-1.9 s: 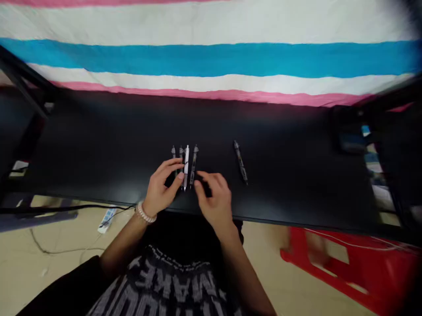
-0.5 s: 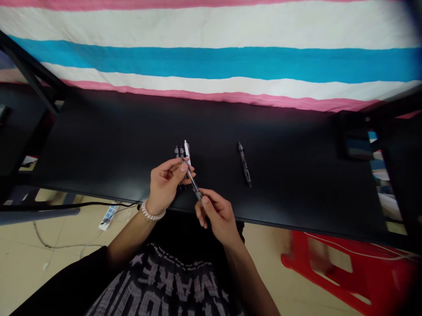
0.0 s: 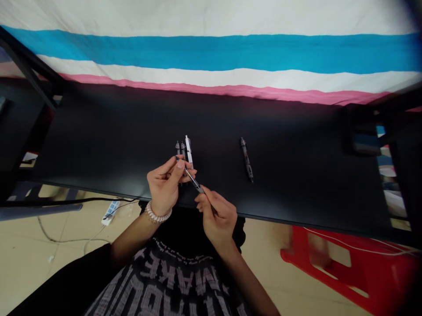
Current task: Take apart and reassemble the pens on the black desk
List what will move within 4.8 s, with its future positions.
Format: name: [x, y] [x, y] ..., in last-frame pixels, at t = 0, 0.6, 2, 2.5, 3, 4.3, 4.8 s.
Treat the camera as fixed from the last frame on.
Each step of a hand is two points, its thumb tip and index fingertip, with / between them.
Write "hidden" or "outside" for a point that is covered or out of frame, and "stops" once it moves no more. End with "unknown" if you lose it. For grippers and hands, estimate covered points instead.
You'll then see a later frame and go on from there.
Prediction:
black and grey pen: [193, 179] [189, 175] [188, 173] [190, 172] [190, 174] [186, 176] [241, 158]
left hand: [184, 161]/[185, 156] [178, 159]/[178, 158] [171, 155]/[172, 155] [177, 157]/[178, 157] [177, 157]/[177, 157] [164, 150]/[184, 153] [182, 168]/[185, 163]
right hand: [202, 194]/[195, 186] [203, 191]/[202, 182] [204, 188]/[204, 184] [209, 191]/[204, 186] [205, 189]/[203, 185] [200, 194]/[194, 193] [215, 175]/[215, 168]

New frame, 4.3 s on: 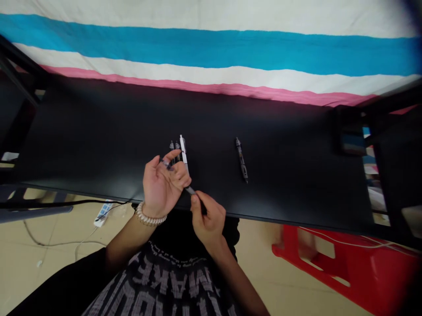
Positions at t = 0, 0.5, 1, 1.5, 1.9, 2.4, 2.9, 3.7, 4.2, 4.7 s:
white pen: [184, 154] [184, 154] [203, 159] [179, 179] [182, 178] [179, 176] [175, 174] [180, 175] [180, 179] [170, 184]
black and grey pen: [180, 178] [237, 159] stops
left hand: [156, 151]/[177, 154] [176, 170]/[179, 164] [178, 170]/[178, 166] [172, 160]/[174, 156] [168, 159]/[168, 157] [165, 157]/[166, 155] [159, 155]/[161, 153] [167, 156]/[168, 155] [169, 159]/[170, 156] [157, 155]/[161, 160]
right hand: [194, 196]/[189, 195] [209, 176]/[210, 169] [202, 178]/[200, 176] [197, 196]/[188, 192] [199, 191]/[200, 182] [201, 194]/[196, 192] [207, 193]/[205, 192] [203, 190]/[198, 189] [200, 189]/[195, 208] [186, 204]/[183, 215]

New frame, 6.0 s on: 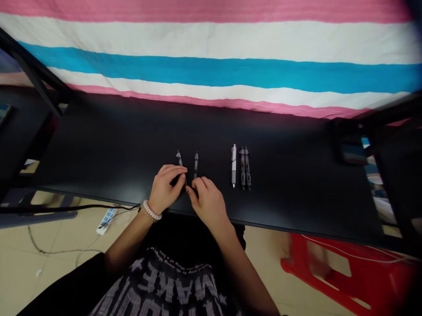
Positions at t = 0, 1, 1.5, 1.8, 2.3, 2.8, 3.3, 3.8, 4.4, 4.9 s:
black and grey pen: [181, 166] [179, 162] [179, 162] [179, 162] [179, 162] [179, 162] [179, 162] [179, 162] [189, 177] [189, 177]
black and grey pen: [196, 169] [188, 194] [190, 185] [189, 183] [189, 182] [188, 182] [180, 191] [200, 178] [232, 168] [232, 168]
left hand: [183, 174]/[189, 172] [180, 174]/[185, 171] [175, 166]/[179, 164] [171, 165]/[174, 163] [175, 165]/[178, 163] [176, 165]/[179, 163] [167, 163]/[174, 169] [182, 164]/[186, 151] [190, 161]/[186, 154] [181, 161]/[182, 156]
right hand: [189, 186]/[190, 190] [201, 209]/[196, 205] [207, 203]/[204, 197] [210, 202]/[207, 199] [206, 200]/[203, 192] [204, 198]/[200, 199] [190, 210]/[184, 208] [207, 197]/[204, 195] [197, 192]/[196, 182] [199, 198]/[197, 187]

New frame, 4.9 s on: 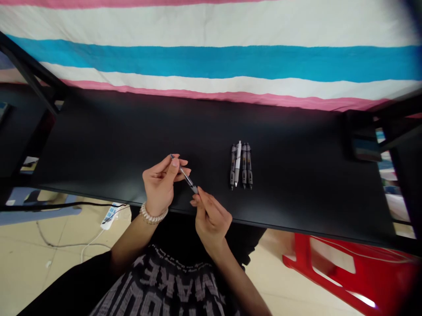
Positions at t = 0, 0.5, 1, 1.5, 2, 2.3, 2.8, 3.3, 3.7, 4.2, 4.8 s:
black and grey pen: [186, 176] [185, 174] [183, 173] [183, 173] [183, 174] [181, 174] [183, 178] [181, 180] [215, 171] [217, 151] [189, 150]
black and grey pen: [233, 166] [233, 166] [233, 166] [233, 166] [233, 166] [233, 166] [233, 166] [233, 166] [233, 166] [216, 152] [194, 149]
white pen: [238, 163] [238, 163] [238, 163] [238, 163] [238, 163] [238, 163] [238, 163] [238, 163] [238, 163] [221, 154] [198, 149]
black and grey pen: [245, 165] [245, 165] [245, 165] [245, 165] [245, 165] [245, 165] [245, 165] [245, 165] [246, 164] [226, 153] [203, 150]
black and grey pen: [249, 165] [249, 165] [249, 165] [249, 165] [249, 165] [249, 165] [249, 165] [249, 165] [251, 165] [227, 156] [206, 156]
left hand: [178, 160]/[179, 155] [174, 156]/[174, 153] [169, 155]/[169, 153] [170, 157]/[172, 155] [170, 157]/[171, 155] [170, 157]/[172, 156] [180, 161]/[181, 159] [172, 156]/[181, 164] [218, 164]/[206, 146] [224, 195]/[227, 161] [205, 186]/[206, 159]
right hand: [198, 198]/[195, 187] [198, 191]/[201, 180] [196, 192]/[199, 181] [206, 192]/[201, 187] [199, 190]/[198, 182] [197, 192]/[196, 187] [198, 192]/[191, 209] [194, 206]/[193, 202] [250, 177]/[257, 169] [223, 173]/[220, 159] [205, 172]/[202, 162]

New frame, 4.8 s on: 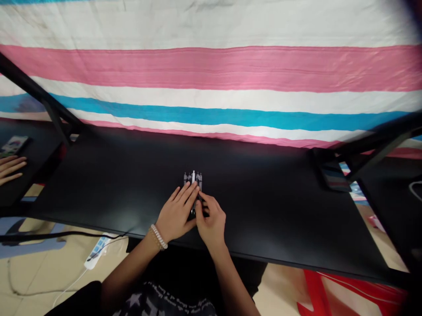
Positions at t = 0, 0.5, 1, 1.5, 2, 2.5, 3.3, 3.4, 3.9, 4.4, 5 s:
black and grey pen: [189, 180] [189, 180] [181, 195] stops
white pen: [193, 180] [193, 182] [189, 194] stops
black and grey pen: [197, 182] [198, 183] [196, 194] stops
black and grey pen: [200, 186] [202, 188] [203, 191] [205, 193] [187, 206] [188, 207] [187, 207] [188, 208] [186, 208] [176, 217] [241, 193]
left hand: [200, 215]/[201, 188] [200, 215]/[201, 189] [202, 217]/[201, 190] [203, 221]/[201, 191] [179, 195]/[180, 190] [174, 193]/[175, 188] [174, 194]/[176, 190] [173, 193]/[174, 190] [173, 193]/[175, 191] [164, 189]/[171, 196] [175, 190]/[178, 184]
right hand: [200, 201]/[197, 191] [201, 201]/[200, 194] [203, 199]/[203, 194] [206, 201]/[206, 196] [198, 224]/[194, 213] [199, 222]/[200, 213] [203, 222]/[204, 210] [203, 223]/[204, 212] [199, 224]/[196, 220] [188, 233]/[183, 227] [245, 209]/[246, 208]

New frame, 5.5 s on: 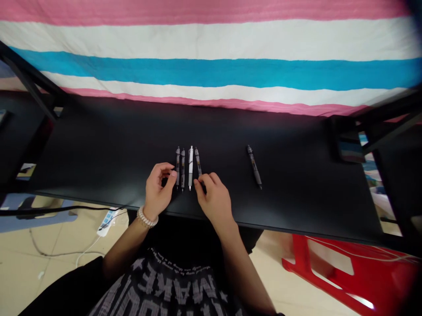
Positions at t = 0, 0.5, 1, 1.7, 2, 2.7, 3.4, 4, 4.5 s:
black and grey pen: [198, 165] [193, 188] [189, 192] [187, 185] [188, 185] [186, 185] [185, 183] [177, 187] [195, 181]
left hand: [177, 172]/[175, 167] [186, 172]/[190, 169] [178, 170]/[182, 168] [173, 166]/[176, 167] [170, 165]/[173, 165] [170, 165]/[173, 166] [170, 162]/[173, 163] [163, 158]/[171, 172] [175, 153]/[196, 159]
right hand: [197, 180]/[196, 183] [199, 207]/[196, 201] [199, 208]/[196, 197] [203, 203]/[203, 194] [200, 200]/[200, 192] [201, 199]/[196, 198] [197, 196]/[194, 196] [188, 203]/[181, 214] [206, 201]/[197, 207]

